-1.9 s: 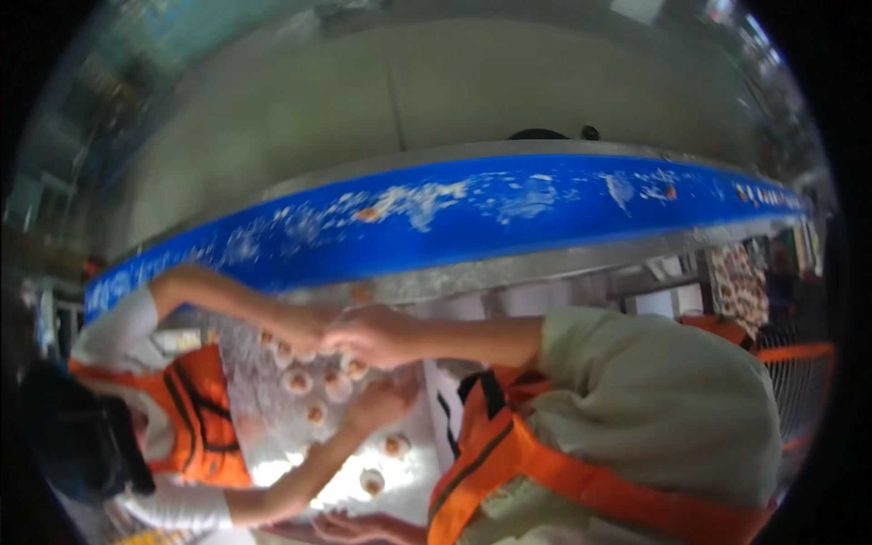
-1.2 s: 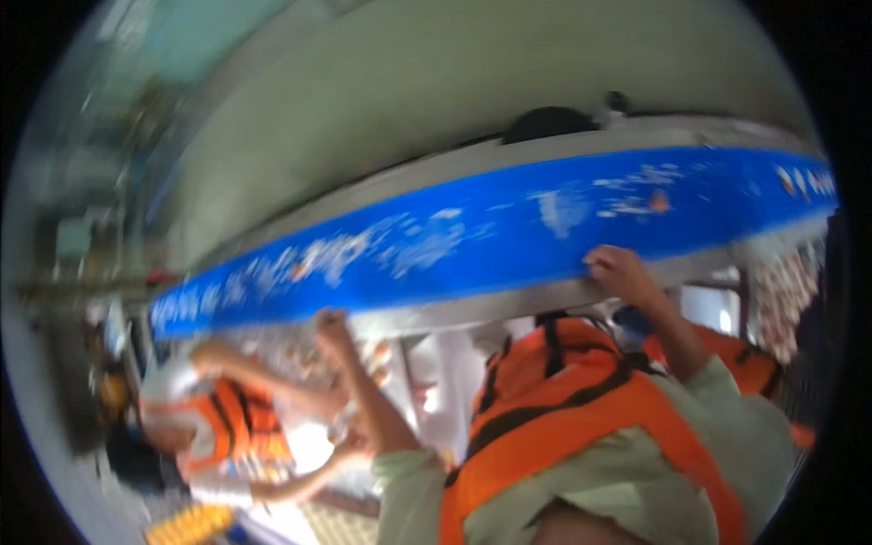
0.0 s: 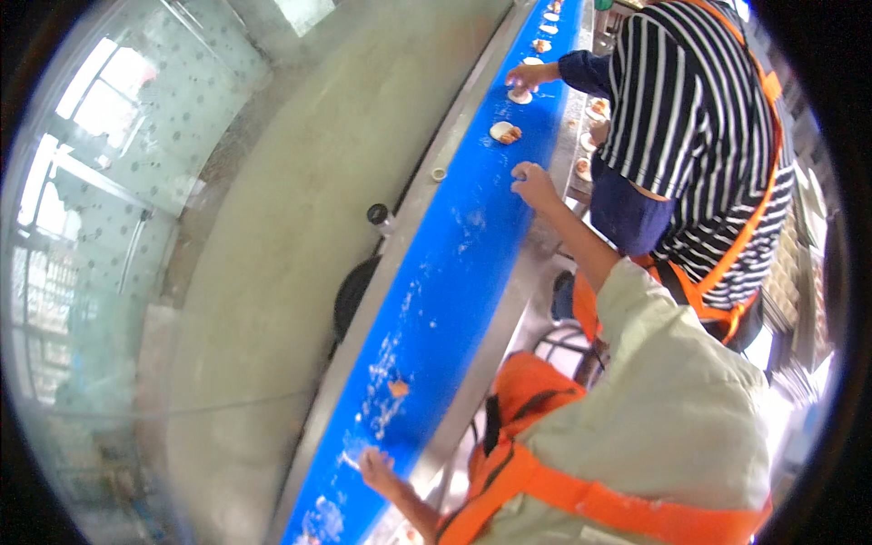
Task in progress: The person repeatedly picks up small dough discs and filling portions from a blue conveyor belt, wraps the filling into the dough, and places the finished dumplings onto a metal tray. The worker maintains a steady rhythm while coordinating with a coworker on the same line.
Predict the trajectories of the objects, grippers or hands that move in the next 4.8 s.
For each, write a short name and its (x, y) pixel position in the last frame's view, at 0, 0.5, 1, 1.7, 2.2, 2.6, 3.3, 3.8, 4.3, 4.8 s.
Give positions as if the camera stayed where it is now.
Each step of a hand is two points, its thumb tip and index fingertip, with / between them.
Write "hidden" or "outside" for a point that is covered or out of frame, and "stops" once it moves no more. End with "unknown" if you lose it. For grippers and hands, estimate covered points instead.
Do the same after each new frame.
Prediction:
white dough disc: (504, 132) (504, 132) (489, 170) (470, 223) (449, 267) (416, 344) (458, 505) (459, 509) hidden hidden
orange filling lump: (511, 135) (504, 167) (516, 189) hidden hidden hidden (478, 492) (495, 402) stops
white dough disc: (533, 63) (533, 63) (533, 63) (502, 133) (492, 155) (476, 194) (453, 538) (496, 402) stops
left hand: (373, 454)/(371, 450) (439, 267)/(435, 264) (497, 209)/(496, 202) (464, 256)/(451, 245) (460, 292)/(442, 287) (438, 336)/(427, 332) (459, 504)/(455, 500) (459, 514)/(447, 519) (436, 530)/(430, 530) (443, 304)/(427, 297)
right hand: (516, 184)/(514, 174) (518, 162)/(516, 157) (517, 196)/(513, 188) (499, 148)/(504, 136) (490, 175)/(493, 160) (483, 187)/(477, 172) (483, 490)/(473, 489) (475, 499)/(462, 502) (458, 434)/(456, 432) (478, 191)/(475, 185)

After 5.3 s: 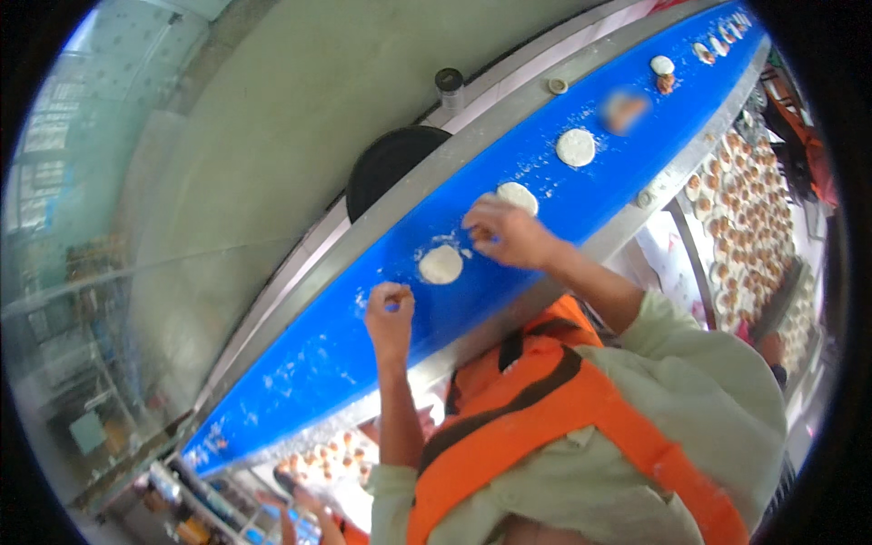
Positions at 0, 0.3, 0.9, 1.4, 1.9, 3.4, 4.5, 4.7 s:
white dough disc: (440, 264) (447, 266) (448, 265) (363, 477) (376, 469) (721, 300) stops
white dough disc: (516, 200) (515, 204) (517, 220) (411, 462) hidden hidden (664, 367) (664, 367)
white dough disc: (576, 147) (576, 147) (576, 147) (576, 147) (576, 147) (497, 224) (595, 446) (603, 449)
dough disc with filling: (624, 112) (624, 112) (624, 112) (624, 112) (624, 112) (555, 182) (564, 166) (568, 162)
left hand: (414, 291)/(408, 285) (441, 270)/(433, 261) (465, 265)/(447, 265) (376, 465)/(361, 457) (386, 466)/(369, 466) (492, 238)/(468, 224) (603, 452)/(592, 450) (610, 459)/(598, 467)
right hand: (480, 243)/(471, 226) (516, 206)/(504, 180) (530, 229)/(508, 200) (438, 447)/(415, 444) (443, 441)/(422, 446) (558, 182)/(544, 172) (585, 163)/(550, 141) (582, 161)/(544, 145)

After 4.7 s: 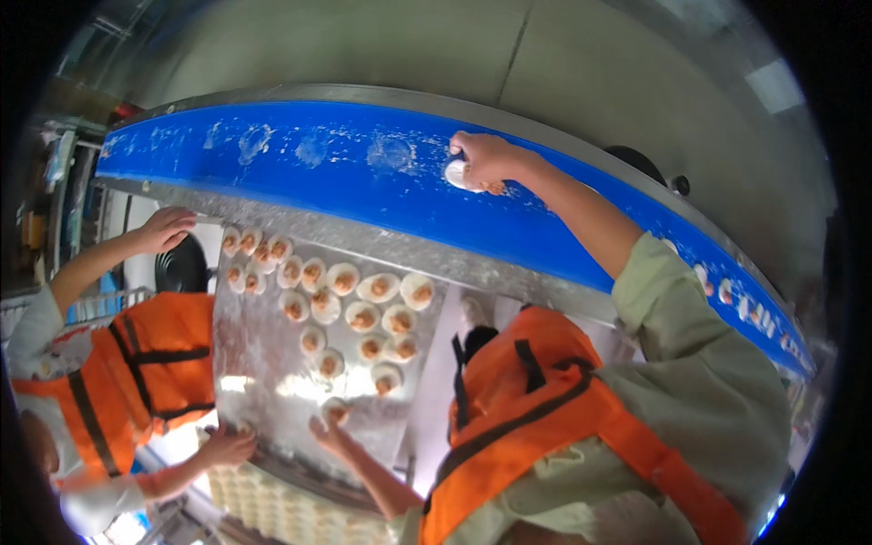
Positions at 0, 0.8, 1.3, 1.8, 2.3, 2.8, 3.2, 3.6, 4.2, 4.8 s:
white dough disc: (335, 410) (500, 409) stops
dough disc with filling: (459, 173) (513, 199) (485, 316) (474, 476) (453, 483) (456, 460) (489, 424) (496, 437) (431, 422) (466, 397)
white dough disc: (584, 195) (582, 195) (594, 207) (483, 426) (439, 469) (440, 460) stops
orange filling lump: hidden (525, 223) (512, 370) (490, 473) (467, 479) (489, 458) (519, 446) (536, 444) (697, 337) hidden
white dough disc: hidden hidden hidden (702, 483) (702, 483) (702, 483) (702, 483) (702, 483) (702, 483) (754, 354)
left hand: (329, 414)/(318, 413) (519, 208)/(505, 186) (484, 331)/(475, 312) (479, 479)/(467, 469) (457, 489)/(446, 479) (466, 461)/(451, 454) (476, 437)/(483, 417) (498, 448)/(492, 429) (429, 419)/(415, 416) (451, 409)/(436, 408)
right hand: (470, 182)/(460, 156) (554, 184)/(548, 152) (588, 214)/(582, 197) (484, 434)/(483, 431) (462, 473)/(451, 460) (497, 457)/(493, 448) (522, 443)/(513, 441) (536, 441)/(533, 439) (698, 336)/(698, 326) (703, 262)/(711, 238)

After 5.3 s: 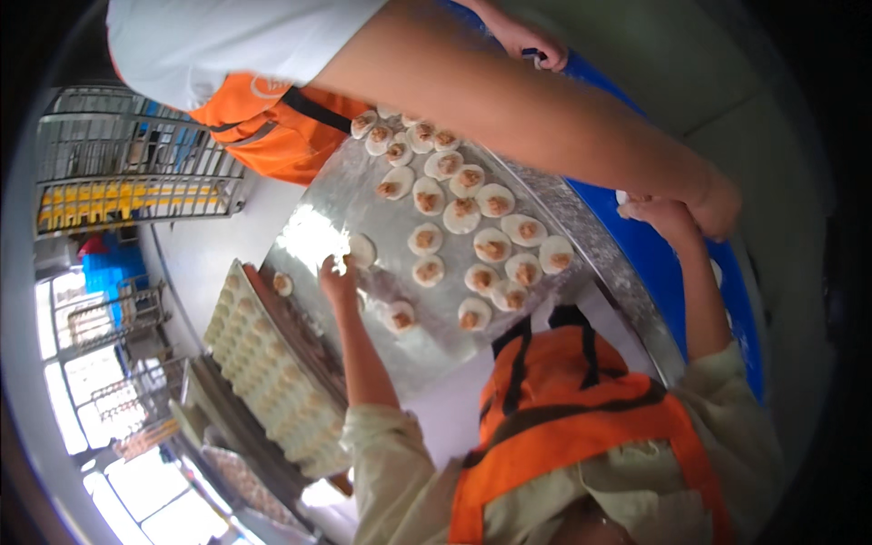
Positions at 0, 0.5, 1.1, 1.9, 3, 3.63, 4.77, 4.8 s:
white dough disc: (296, 261) (296, 261) (326, 316) (351, 345) stops
white dough disc: (625, 203) (368, 221) (372, 218) hidden hidden (504, 285) hidden hidden
white dough disc: (703, 243) (703, 243) (703, 243) (703, 243) (513, 338) (464, 336) (435, 352) (435, 352)
white dough disc: (724, 294) (724, 294) (724, 294) (645, 199) (633, 370) (503, 376) (482, 407) (482, 407)
white dough disc: hidden hidden hidden (730, 453) (730, 453) (730, 453) (710, 464) (708, 466)
left hand: (344, 264)/(335, 257) (356, 257)/(344, 240) (321, 311)/(309, 306) (502, 253)/(509, 237) (523, 340)/(522, 324) (457, 357)/(451, 340) (699, 451)/(709, 440) (699, 453)/(708, 443)
right hand: (621, 213)/(622, 182) (393, 230)/(396, 212) (397, 209)/(398, 187) (653, 205)/(661, 193) (667, 378)/(660, 358) (517, 403)/(514, 396) (708, 450)/(711, 437) (708, 453)/(710, 440)

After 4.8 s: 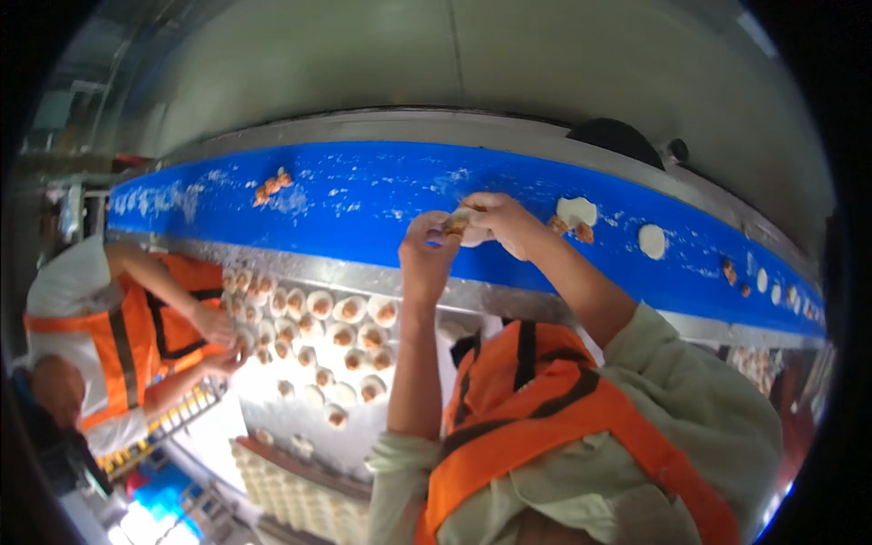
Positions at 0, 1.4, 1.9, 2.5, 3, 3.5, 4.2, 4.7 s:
white dough disc: (469, 226) (371, 492) (371, 492) (371, 492) (371, 492) (371, 492) (371, 492) hidden
white dough disc: (578, 213) (578, 213) (578, 213) (484, 224) (527, 252) (568, 491) (520, 524) hidden
white dough disc: (651, 241) (651, 241) (608, 267) (617, 318) (661, 406) (615, 490) (558, 505) hidden
left hand: (453, 235)/(444, 218) (341, 485)/(325, 469) (448, 241)/(434, 211) (455, 204)/(429, 190) (534, 221)/(489, 228) (548, 501)/(549, 490) (515, 527)/(502, 526) (557, 533)/(556, 532)
right hand: (468, 218)/(460, 209) (484, 258)/(486, 235) (595, 261)/(595, 231) (593, 315)/(598, 280) (647, 394)/(640, 368) (605, 473)/(593, 462) (545, 482)/(548, 469) (636, 468)/(635, 464)

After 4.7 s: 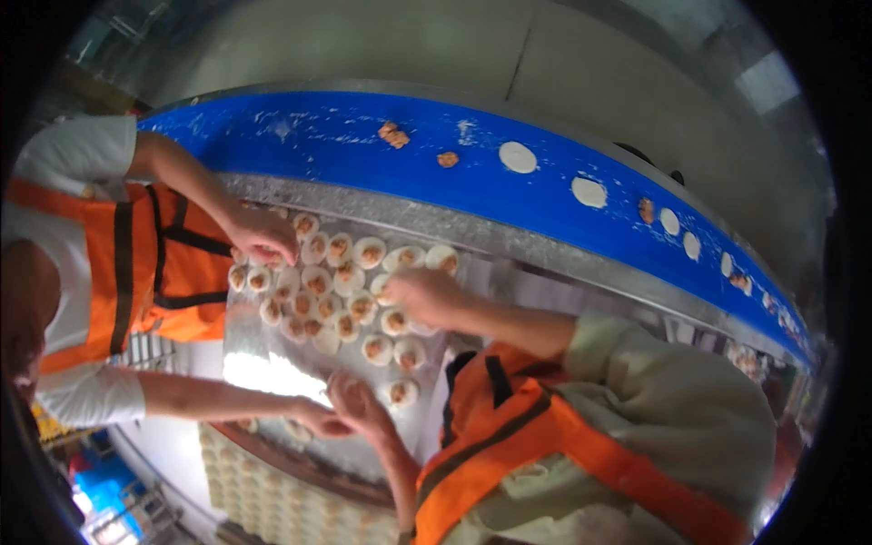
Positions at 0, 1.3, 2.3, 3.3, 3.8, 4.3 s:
white dough disc: (518, 157) (479, 294) (409, 410) (411, 440) stops
white dough disc: (669, 221) (669, 221) (669, 221) (669, 221) (643, 212) (628, 234)
left hand: (360, 381)/(350, 370) (481, 319)/(444, 300) (400, 418)/(384, 403) (385, 430)/(374, 413) (636, 220)/(628, 194) (625, 233)/(618, 222)
right hand: (409, 287)/(404, 281) (489, 292)/(461, 284) (467, 329)/(450, 324) (648, 229)/(647, 220) (647, 219)/(647, 203) (650, 237)/(643, 217)

